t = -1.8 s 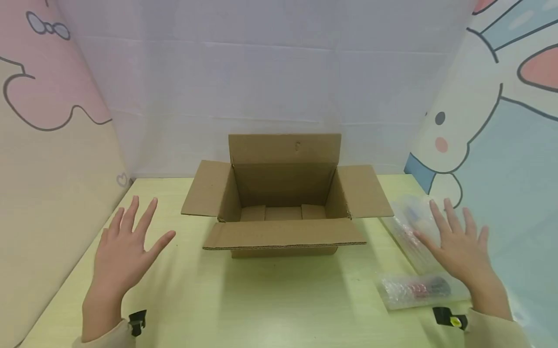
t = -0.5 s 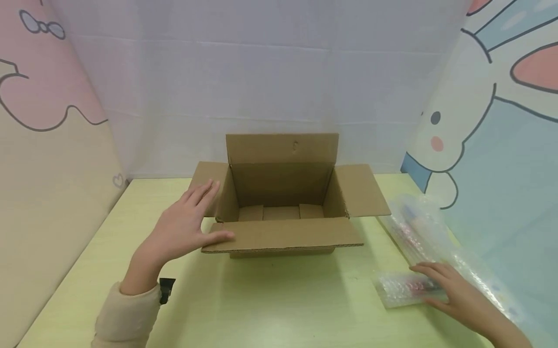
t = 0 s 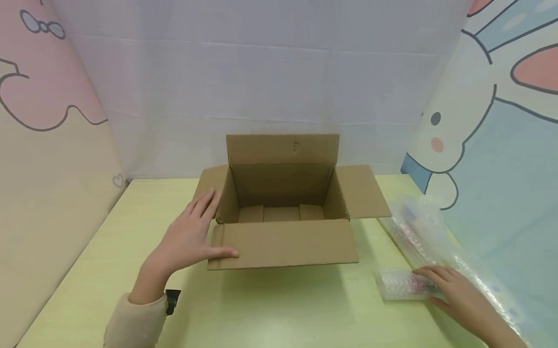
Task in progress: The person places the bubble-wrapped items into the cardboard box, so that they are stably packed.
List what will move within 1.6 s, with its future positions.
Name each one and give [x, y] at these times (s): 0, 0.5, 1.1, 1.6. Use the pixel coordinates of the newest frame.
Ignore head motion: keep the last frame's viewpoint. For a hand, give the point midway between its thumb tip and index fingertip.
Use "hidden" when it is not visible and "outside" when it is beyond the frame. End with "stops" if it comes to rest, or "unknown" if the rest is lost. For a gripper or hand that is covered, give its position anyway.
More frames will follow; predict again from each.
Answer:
bubble-wrapped red and black item: [418, 285] [424, 279] [427, 223] [351, 185]
right hand: [417, 285] [423, 283] [434, 227] [360, 188]

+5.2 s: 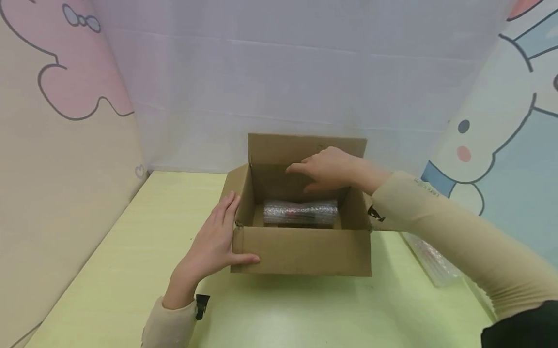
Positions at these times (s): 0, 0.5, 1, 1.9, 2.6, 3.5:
bubble-wrapped blue item: hidden [443, 239] [443, 239] [447, 240] [449, 197] [342, 175]
right hand: [296, 183] [371, 166] [431, 199] [438, 228] [448, 194] [360, 183]

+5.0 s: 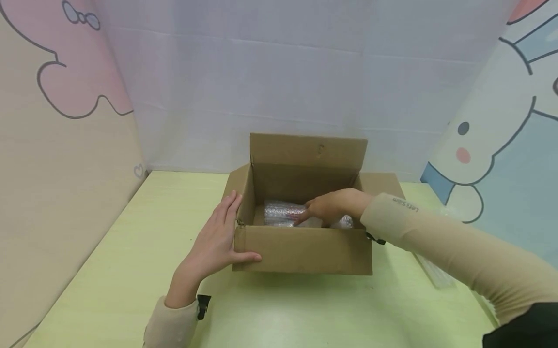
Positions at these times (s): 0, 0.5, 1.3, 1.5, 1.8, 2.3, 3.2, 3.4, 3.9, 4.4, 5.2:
bubble-wrapped blue item: [305, 223] [292, 227] hidden hidden hidden hidden hidden hidden hidden hidden hidden
bubble-wrapped pink item: [434, 270] [434, 270] [434, 270] [434, 270] [434, 270] [434, 270] [435, 251] [436, 250] [444, 243] [461, 233] [424, 177]
right hand: [308, 227] [309, 212] [411, 179] [421, 187] [426, 198] [421, 220] [419, 235] [420, 234] [428, 226] [450, 212] [411, 176]

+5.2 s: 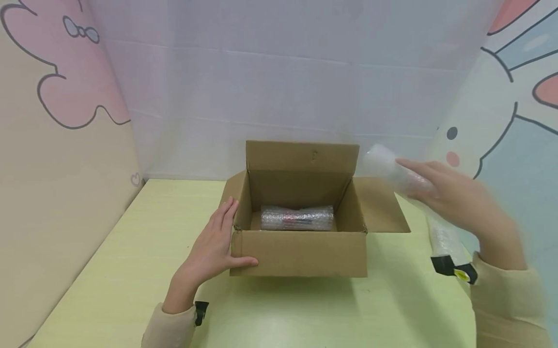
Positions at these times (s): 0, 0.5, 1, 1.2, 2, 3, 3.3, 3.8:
bubble-wrapped pink item: [405, 177] [335, 179] [309, 184] [305, 189] [297, 204] stops
right hand: [401, 178] [334, 180] [300, 186] [294, 190] [287, 203] [290, 202] [296, 185] [360, 149]

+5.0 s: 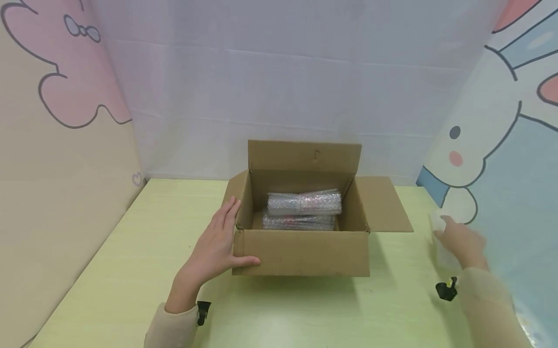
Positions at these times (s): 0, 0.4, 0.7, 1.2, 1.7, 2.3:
bubble-wrapped white item: [447, 241] [447, 237] [448, 235] [447, 209] [435, 168] [369, 157]
right hand: [439, 225] [444, 233] [443, 232] [444, 210] [434, 175] [375, 168]

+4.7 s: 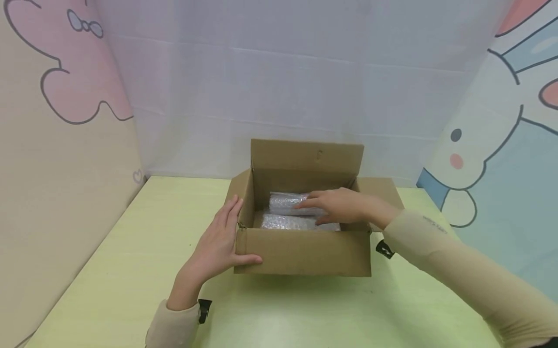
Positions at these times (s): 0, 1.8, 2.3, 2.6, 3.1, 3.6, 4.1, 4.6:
long bubble-wrapped white item: hidden [503, 314] [501, 295] [499, 284] [497, 267] [472, 213] [415, 186] hidden

